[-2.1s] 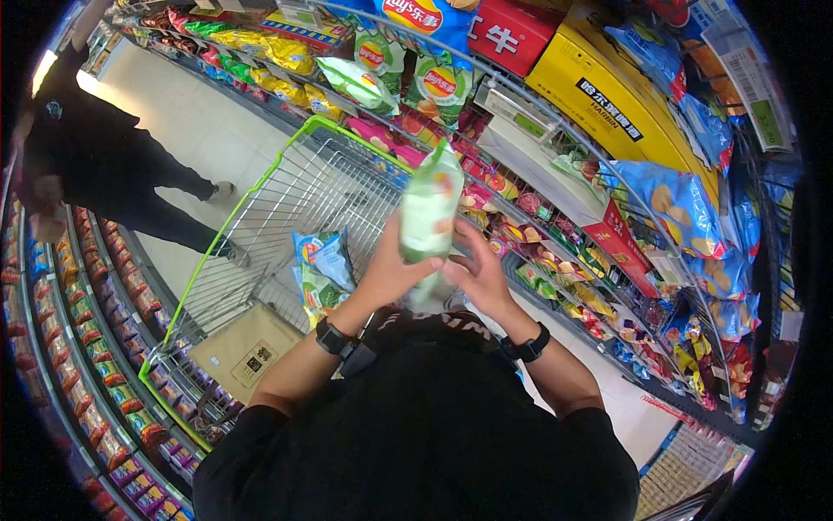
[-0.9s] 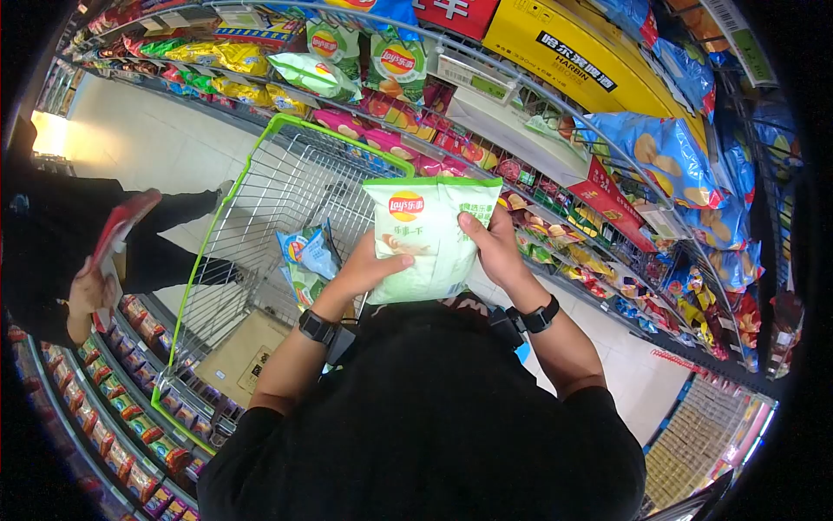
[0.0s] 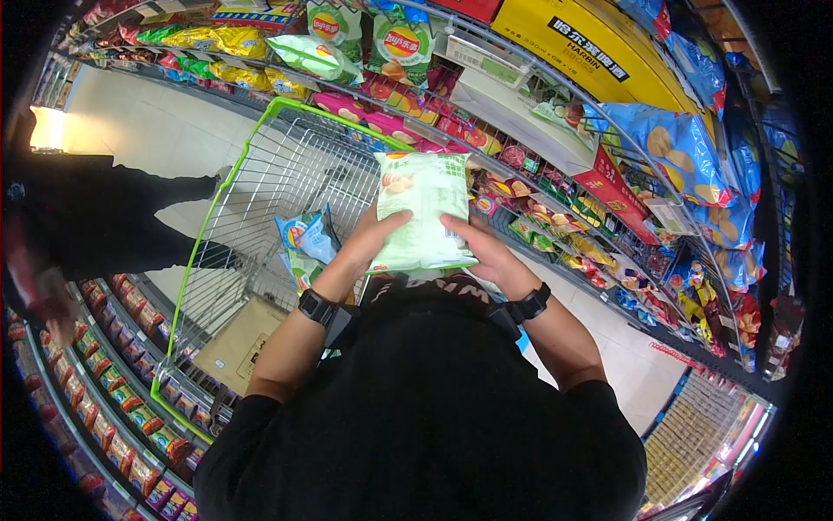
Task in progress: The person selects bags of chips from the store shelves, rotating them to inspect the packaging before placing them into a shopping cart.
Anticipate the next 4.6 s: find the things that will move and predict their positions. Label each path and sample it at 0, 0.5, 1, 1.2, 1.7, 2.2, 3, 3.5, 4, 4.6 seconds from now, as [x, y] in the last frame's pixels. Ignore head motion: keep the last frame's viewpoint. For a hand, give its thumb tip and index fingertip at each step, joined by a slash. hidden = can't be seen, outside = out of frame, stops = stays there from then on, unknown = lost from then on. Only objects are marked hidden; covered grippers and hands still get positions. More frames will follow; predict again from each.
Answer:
green Lay's chip bag: [422, 211] [421, 208] [420, 206] [428, 189] [358, 182] [333, 213] [345, 222] stops
green Lay's chip bag: [314, 59] [314, 59] [314, 59] [314, 59] [314, 59] [314, 59] [307, 53] [324, 78] [393, 188] [423, 222]
left hand: [410, 215]/[409, 198] [409, 213]/[406, 196] [406, 211]/[405, 198] [395, 212]/[376, 181] [348, 198]/[340, 181] [322, 218]/[312, 215] [335, 66]/[328, 60] [348, 101]/[351, 92] [439, 238]/[444, 222] [397, 229]/[395, 197]
right hand: [444, 218]/[434, 211] [442, 219]/[433, 209] [448, 211]/[434, 206] [437, 212]/[443, 190] [404, 244]/[394, 217] [424, 238]/[417, 228] [469, 236]/[465, 227] [452, 226]/[462, 192] [416, 242]/[418, 201] [433, 232]/[434, 202]

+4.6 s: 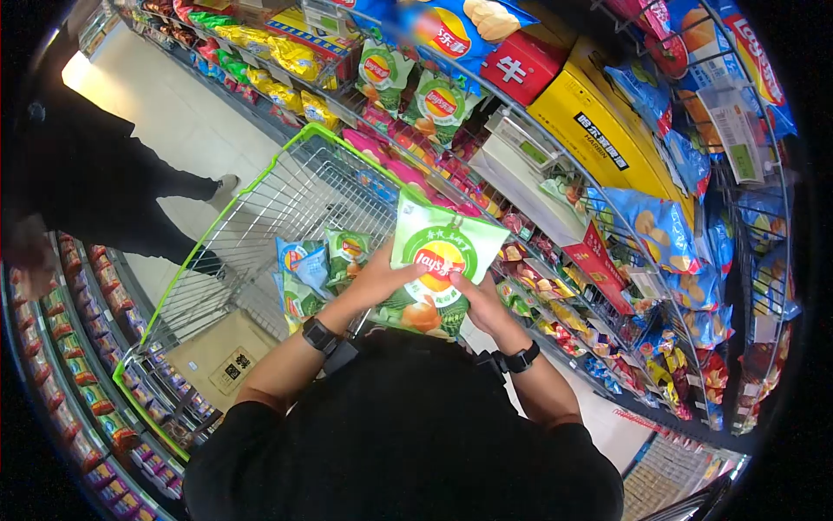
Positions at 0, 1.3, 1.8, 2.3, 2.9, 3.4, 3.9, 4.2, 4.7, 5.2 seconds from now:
green Lay's chip bag: [437, 267] [438, 232] [456, 262] [444, 256] [443, 253] [413, 218] [332, 211] [343, 234] [361, 281] [361, 281]
left hand: [425, 267]/[423, 240] [441, 244]/[430, 220] [444, 251]/[449, 245] [432, 236]/[440, 239] [432, 234]/[437, 235] [410, 242]/[394, 218] [319, 232]/[307, 219] [330, 257]/[319, 244] [334, 262]/[324, 245] [138, 483]/[132, 479]
right hand: [452, 275]/[452, 251] [458, 284]/[464, 247] [482, 260]/[478, 247] [473, 263]/[462, 255] [471, 262]/[461, 253] [416, 273]/[425, 233] [424, 275]/[422, 252] [425, 274]/[421, 257] [419, 279]/[412, 263] [437, 222]/[436, 210]

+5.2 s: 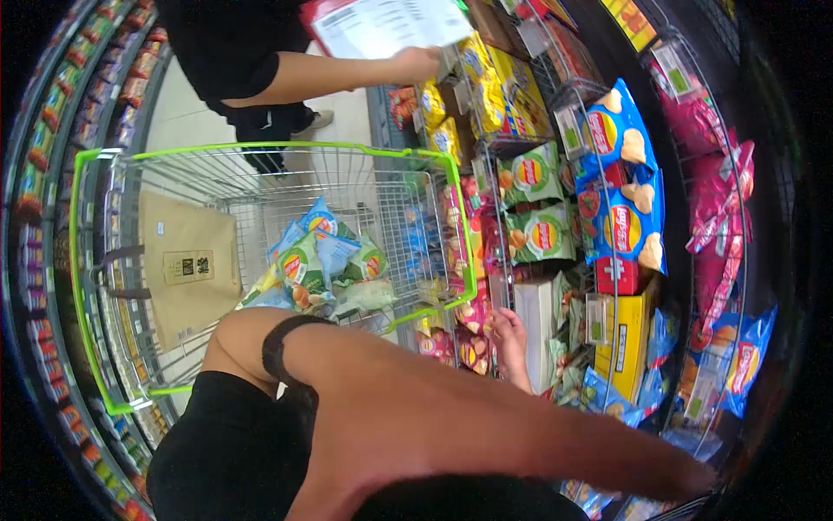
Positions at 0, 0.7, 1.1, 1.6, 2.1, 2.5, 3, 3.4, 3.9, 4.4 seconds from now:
green Lay's chip bag: [541, 234] [539, 234] [538, 238] [508, 264] [316, 326] [328, 316] [391, 303] [373, 278] [337, 312] [327, 316]
left hand: outside/[609, 499] [558, 371]/[545, 305] [366, 336]/[364, 329] [333, 323]/[335, 310] [307, 335]/[300, 296] [307, 308]/[311, 292] [353, 307]/[344, 280] [374, 321]/[356, 278] [315, 303]/[331, 296] [307, 298]/[330, 299]
right hand: [499, 319]/[500, 310] [554, 241]/[564, 250] [554, 246]/[557, 243] [521, 288]/[522, 288] [359, 311]/[365, 290] [344, 319]/[339, 301] [405, 308]/[400, 294] [377, 335]/[390, 298] [362, 327]/[356, 305] [355, 318]/[339, 314]

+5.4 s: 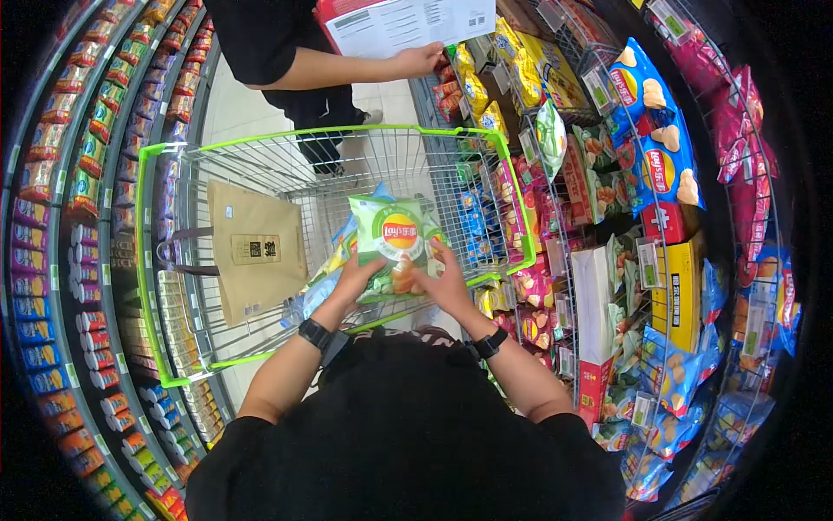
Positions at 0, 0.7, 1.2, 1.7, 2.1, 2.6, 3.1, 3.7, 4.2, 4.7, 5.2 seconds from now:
green Lay's chip bag: [396, 245] [355, 259] [331, 272] [340, 269] [334, 262] stops
green Lay's chip bag: [551, 137] [551, 137] [554, 135] [556, 135] [541, 157] [448, 274] [467, 303] [514, 330] [533, 328] [549, 331] [519, 314]
left hand: [384, 261]/[380, 247] [363, 255]/[368, 254] [341, 277]/[332, 276] [360, 272]/[336, 261] [400, 250]/[399, 234] [443, 280]/[439, 241] [478, 294]/[476, 282] [530, 335]/[521, 320] [548, 322]/[542, 317] [529, 342]/[543, 322] [526, 330]/[524, 307]
right hand: [414, 274]/[433, 242] [500, 226]/[510, 213] [554, 158]/[570, 153] [574, 157]/[573, 155] [579, 183]/[576, 181] [507, 257]/[503, 260] [496, 311]/[486, 299] [539, 351]/[525, 337] unknown

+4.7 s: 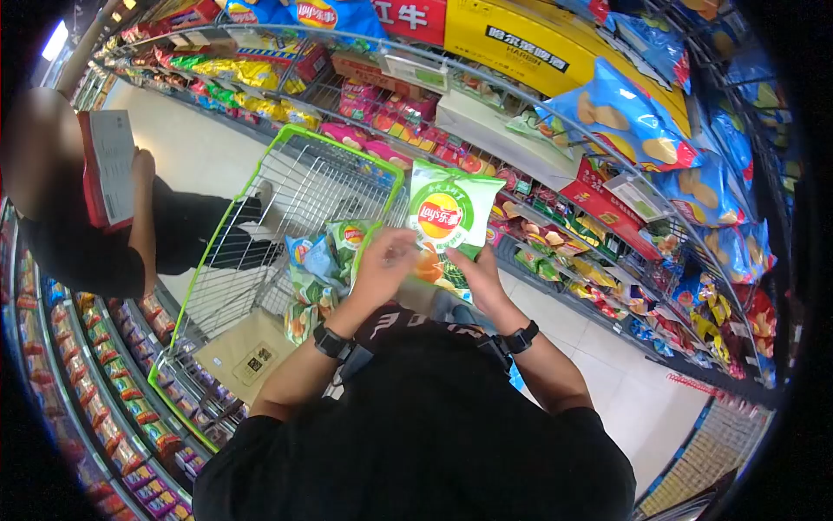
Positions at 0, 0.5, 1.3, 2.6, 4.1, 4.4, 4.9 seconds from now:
green Lay's chip bag: [446, 224] [396, 244] [430, 262] [327, 223] [338, 242] stops
left hand: [415, 263]/[412, 233] [392, 261]/[382, 239] [420, 267]/[418, 248] [328, 256]/[314, 237] [424, 201]/[435, 171] [589, 122]/[579, 46] [644, 115]/[628, 91]
right hand: [449, 251]/[453, 233] [435, 273]/[445, 235] [454, 259]/[446, 247] [335, 278]/[333, 241] unknown

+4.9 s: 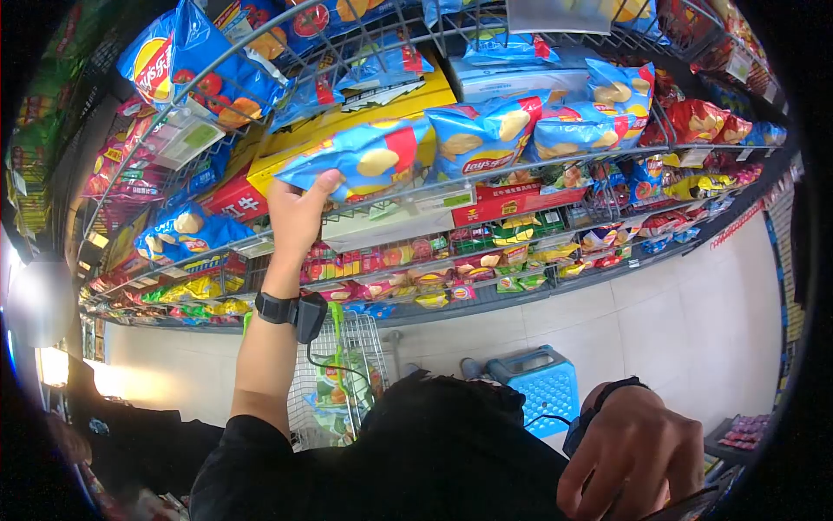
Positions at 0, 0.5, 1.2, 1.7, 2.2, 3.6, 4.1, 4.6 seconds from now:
blue and red Lay's chip bag: [358, 159] [381, 281] [404, 329] [376, 336] [331, 328] [367, 335] [363, 332] [309, 328]
left hand: [337, 171]/[328, 163] [319, 296]/[304, 244] [388, 324]/[383, 313] [346, 344]/[338, 330] [322, 341]/[314, 325] [338, 330]/[360, 329] [334, 334]/[350, 330] [309, 347]/[299, 335]
right hand: outside [452, 352]/[454, 243] [415, 312]/[411, 311] [367, 338]/[377, 325] [334, 360]/[328, 328] [363, 327]/[373, 329] [361, 331]/[369, 322] [313, 365]/[306, 331]

